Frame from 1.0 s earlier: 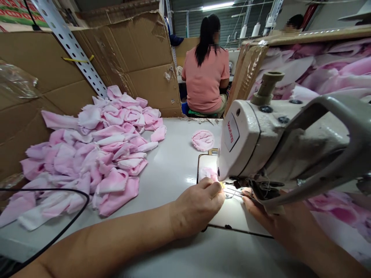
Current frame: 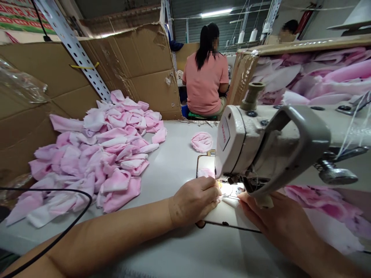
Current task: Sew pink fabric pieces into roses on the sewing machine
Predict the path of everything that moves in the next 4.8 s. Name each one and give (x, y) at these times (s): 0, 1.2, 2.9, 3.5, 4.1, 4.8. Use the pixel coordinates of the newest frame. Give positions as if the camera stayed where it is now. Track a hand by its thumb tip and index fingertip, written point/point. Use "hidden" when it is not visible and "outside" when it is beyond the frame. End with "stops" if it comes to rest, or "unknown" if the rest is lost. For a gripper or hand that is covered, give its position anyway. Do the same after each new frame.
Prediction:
pink fabric rose: (209, 175) (208, 172) (192, 141) stops
metal tweezers: (235, 197) (240, 193) hidden (295, 201) outside outside
long pink fabric strip: (159, 135) (159, 135) (151, 134) (178, 144) (257, 269) (216, 250)
left hand: (220, 198)/(218, 200) (214, 190)/(215, 196) (171, 137)/(170, 128) (181, 142)/(187, 136) (232, 233)/(243, 209) (218, 219)/(212, 230)
right hand: (247, 201)/(243, 201) (248, 196)/(246, 193) unknown

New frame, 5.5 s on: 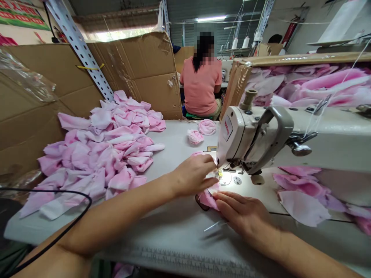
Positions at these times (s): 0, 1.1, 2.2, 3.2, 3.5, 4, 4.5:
metal tweezers: (217, 225) (227, 232) hidden (226, 223) (227, 224) (229, 225) (230, 229)
long pink fabric strip: (210, 184) (208, 177) (207, 191) (217, 188) stops
left hand: (219, 182)/(218, 178) (211, 202)/(215, 204) (201, 175)/(205, 169) (218, 190)/(215, 190) (219, 191)/(217, 190) (216, 195)/(214, 193) (220, 194)/(218, 192)
right hand: (224, 210)/(213, 204) (227, 211)/(214, 202) (228, 222)/(215, 209) (224, 211)/(217, 202) (225, 211)/(215, 196) (225, 210)/(219, 199) (223, 212)/(218, 200)

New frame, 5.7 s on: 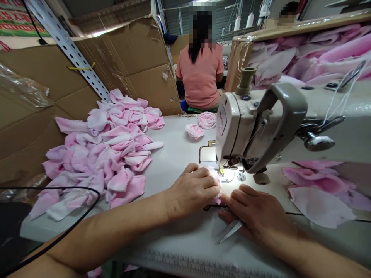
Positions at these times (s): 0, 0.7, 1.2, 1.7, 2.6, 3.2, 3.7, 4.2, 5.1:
metal tweezers: (231, 230) (244, 178) (234, 178) (234, 178) (235, 178) (238, 173) (240, 177) (237, 182) (236, 183)
long pink fabric strip: (216, 187) (218, 182) (217, 183) (217, 184) (218, 184) (219, 181) (218, 180) (218, 180) (216, 177)
left hand: (221, 195)/(216, 192) (219, 194)/(226, 190) (218, 193)/(224, 191) (217, 191)/(225, 188) (215, 193)/(222, 188) (217, 198)/(223, 182) (220, 195)/(223, 181) (218, 181)/(220, 183) (220, 179)/(219, 182)
right hand: (224, 211)/(221, 202) (254, 176)/(257, 186) (244, 177)/(241, 175) (245, 178)/(239, 176) (246, 181)/(241, 179) (247, 176)/(245, 175) (252, 177)/(246, 174) (247, 182)/(249, 187) (248, 182)/(247, 183)

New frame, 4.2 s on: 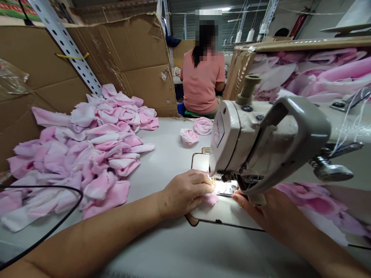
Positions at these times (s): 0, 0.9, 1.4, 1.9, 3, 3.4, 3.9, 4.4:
metal tweezers: (230, 195) (229, 197) (227, 197) (222, 198) (221, 193) (218, 194) (218, 192) (307, 193)
long pink fabric strip: (210, 194) (208, 189) (211, 193) (209, 187) (207, 184) (207, 187) (208, 182) (217, 186)
left hand: (210, 194)/(212, 197) (213, 192)/(211, 196) (211, 196)/(213, 199) (215, 201)/(214, 198) (200, 182)/(205, 187) (205, 190)/(208, 193) (210, 188)/(204, 189) (209, 192)/(217, 195)
right hand: (240, 197)/(242, 203) (242, 197)/(240, 197) (236, 198)/(235, 198) (232, 197)/(232, 200) (232, 191)/(233, 192) (226, 194)/(227, 195) (225, 195)/(225, 198) (298, 196)/(292, 193)

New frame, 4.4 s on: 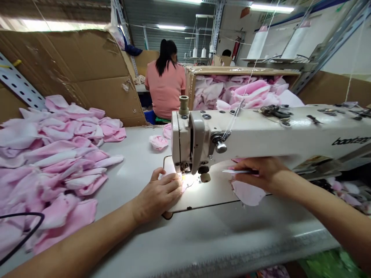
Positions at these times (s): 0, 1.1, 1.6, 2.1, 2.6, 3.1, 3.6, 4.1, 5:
metal tweezers: (241, 171) hidden (213, 207) (209, 210) (204, 211) (197, 237) (203, 205) (193, 211) (202, 210)
long pink fabric strip: (184, 182) (174, 186) (170, 186) (170, 186) (170, 186) (170, 186) (170, 186) (170, 186) (176, 186)
small pink fabric petal: (243, 165) hidden (192, 209) (190, 209) (189, 208) (183, 217) (182, 210) (176, 200) (191, 201)
left hand: (179, 190)/(186, 191) (177, 199)/(181, 206) (195, 213)/(193, 206) (194, 209)/(187, 210) (187, 217)/(184, 215) (186, 208)/(185, 215) (185, 211)/(178, 211) (178, 198)/(174, 204) (175, 188)/(178, 189)

